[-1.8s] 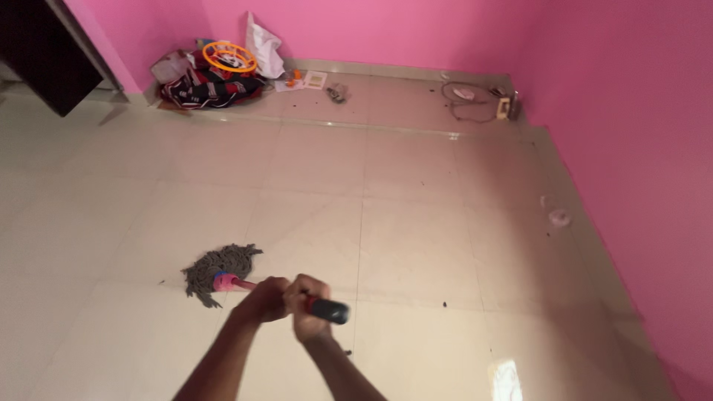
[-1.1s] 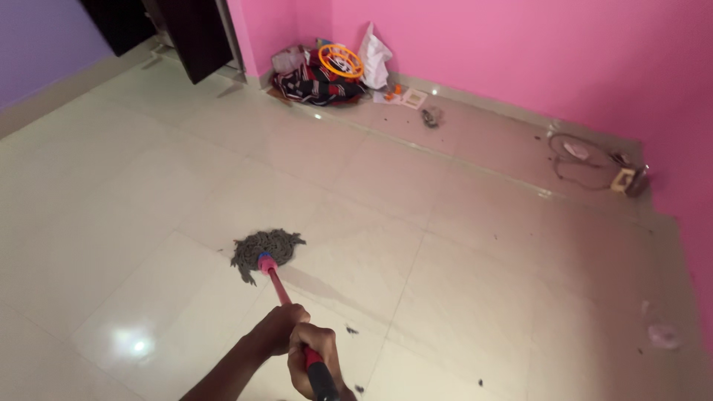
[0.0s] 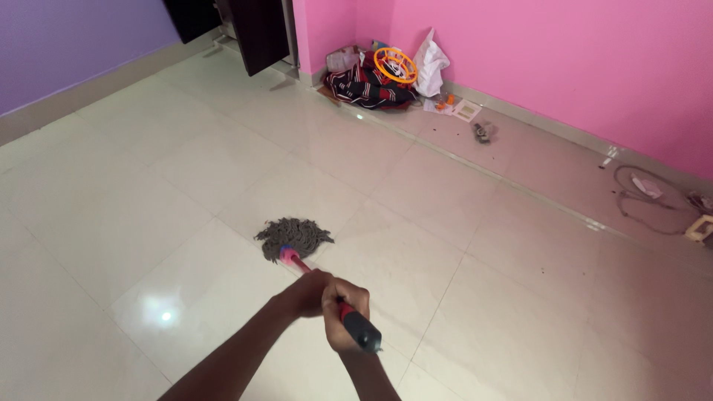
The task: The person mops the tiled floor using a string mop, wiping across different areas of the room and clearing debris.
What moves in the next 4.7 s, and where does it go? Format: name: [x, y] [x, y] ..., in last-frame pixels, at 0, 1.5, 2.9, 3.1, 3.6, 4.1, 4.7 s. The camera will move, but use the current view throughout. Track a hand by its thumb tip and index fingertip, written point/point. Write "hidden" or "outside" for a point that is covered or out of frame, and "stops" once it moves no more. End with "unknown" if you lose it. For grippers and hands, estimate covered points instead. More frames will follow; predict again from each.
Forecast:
grey string mop with red handle: [291, 257] [265, 207] [266, 165] [272, 161] [262, 150] [246, 131] [232, 120]
left hand: [337, 304]/[333, 299] [277, 260]/[274, 260] [309, 200]/[305, 199] [307, 198]/[304, 197] [298, 184]/[296, 183] [286, 167]/[284, 168] [283, 153]/[280, 154]
right hand: [331, 301]/[331, 308] [254, 250]/[265, 250] [300, 174]/[308, 175] [299, 171]/[308, 172] [290, 151]/[296, 153] [278, 136]/[285, 137] [276, 128]/[282, 129]

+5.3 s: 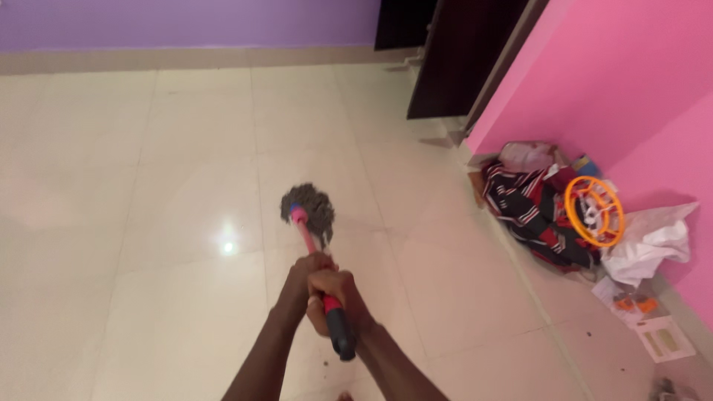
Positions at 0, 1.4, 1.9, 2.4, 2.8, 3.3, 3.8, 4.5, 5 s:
grey string mop with red handle: [299, 216] [314, 112] [289, 71] [275, 50] [266, 32] [252, 15] [244, 4] [222, 10] [217, 15]
left hand: [332, 273]/[331, 272] [340, 164]/[338, 163] [316, 123]/[313, 122] [290, 109]/[291, 108] [285, 87]/[284, 85] [271, 75]/[271, 74] [271, 62]/[271, 60] [243, 68]/[245, 68] [228, 77]/[230, 82]
right hand: [315, 301]/[324, 302] [342, 148]/[349, 153] [308, 91]/[314, 94] [286, 76]/[291, 77] [280, 40]/[286, 42] [266, 21]/[273, 23] [258, 8]/[265, 12] [211, 14]/[217, 16] [182, 27]/[191, 26]

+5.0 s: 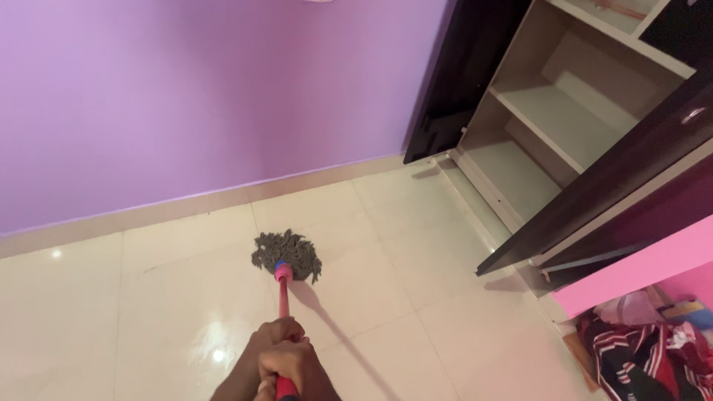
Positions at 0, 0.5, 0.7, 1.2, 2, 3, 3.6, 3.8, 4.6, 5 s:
grey string mop with red handle: [283, 274] [286, 256] [292, 280] [300, 273] [268, 263] [260, 290] [246, 336] [245, 336] [181, 351] [185, 314]
left hand: [297, 343]/[297, 344] [301, 318]/[301, 314] [300, 353]/[302, 349] [312, 326]/[313, 320] [290, 325]/[287, 328] [271, 356]/[272, 358] [254, 371]/[250, 372] [249, 384]/[245, 384] [203, 391]/[200, 389] [195, 368]/[193, 361]
right hand: [263, 384]/[281, 382] [277, 351]/[284, 348] [268, 390]/[284, 393] [292, 355]/[308, 359] [243, 348]/[250, 358] [195, 399]/[203, 393] outside outside [100, 398]/outside [89, 374]/[81, 388]

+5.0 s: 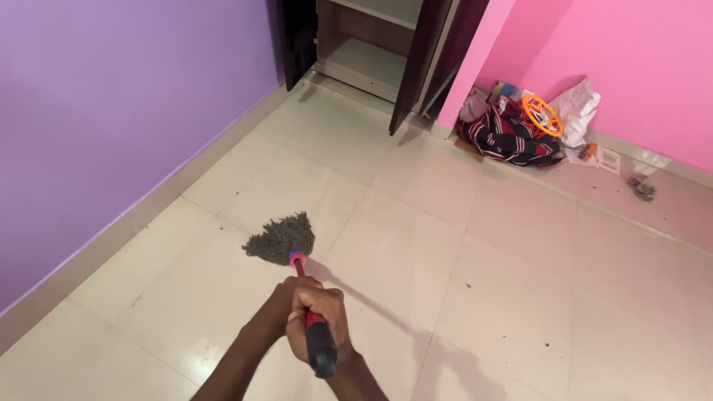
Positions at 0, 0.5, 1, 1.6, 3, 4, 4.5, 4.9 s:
grey string mop with red handle: [297, 261] [280, 277] [276, 286] [279, 271] [287, 174] [295, 158] [305, 164] [304, 143]
left hand: [316, 306]/[310, 305] [285, 319]/[281, 320] [288, 328]/[280, 328] [291, 338]/[290, 334] [281, 227]/[283, 221] [288, 223]/[286, 215] [285, 231]/[285, 225] [281, 194]/[286, 194]
right hand: [301, 312]/[311, 316] [245, 332]/[259, 331] [251, 355]/[261, 358] [252, 362]/[257, 372] [225, 223]/[234, 222] [243, 184]/[245, 192] [245, 191]/[244, 195] [223, 159]/[229, 150]

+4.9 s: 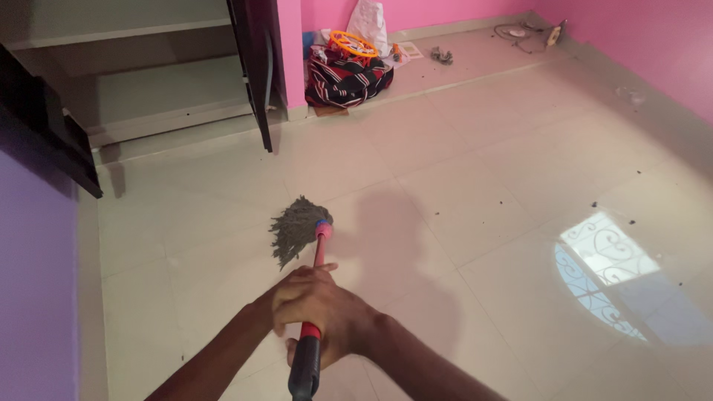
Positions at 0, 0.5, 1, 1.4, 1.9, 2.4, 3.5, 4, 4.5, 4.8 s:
grey string mop with red handle: [323, 231] [330, 228] [358, 217] [369, 194] [387, 170] [399, 169] [393, 144] [415, 129] [433, 112] [443, 98]
left hand: [331, 300]/[331, 294] [355, 306]/[341, 307] [385, 322]/[383, 315] [394, 271]/[386, 267] [410, 216]/[410, 227] [424, 235]/[423, 237] [387, 224]/[378, 215] [406, 188]/[399, 184] [418, 167]/[418, 168] [428, 154]/[422, 152]
right hand: [300, 343]/[299, 327] [311, 350]/[330, 340] [364, 339]/[377, 337] [382, 267]/[393, 272] [389, 215]/[398, 219] [403, 218]/[414, 228] [367, 171]/[377, 187] [387, 152]/[398, 159] [406, 118]/[418, 126] [416, 104]/[425, 107]

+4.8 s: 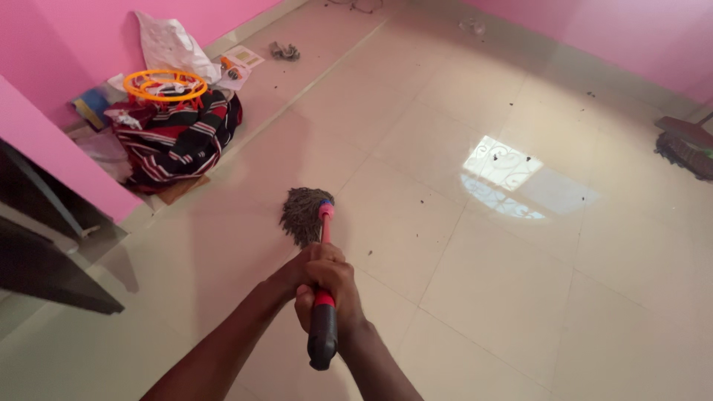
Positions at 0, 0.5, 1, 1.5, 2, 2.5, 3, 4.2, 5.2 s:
grey string mop with red handle: [326, 212] [294, 178] [299, 158] [320, 131] [328, 103] [338, 77] [363, 53] outside outside
left hand: [338, 268]/[328, 270] [304, 237]/[298, 241] [300, 222]/[291, 221] [307, 188]/[302, 185] [323, 166]/[314, 166] [339, 133]/[335, 131] [353, 110]/[343, 107] [382, 43]/[377, 42] [400, 30]/[392, 23]
right hand: [303, 290]/[319, 290] [244, 237]/[260, 242] [230, 202]/[248, 208] [253, 151]/[267, 155] [277, 120]/[284, 123] [303, 74]/[312, 83] [321, 65]/[324, 62] outside outside

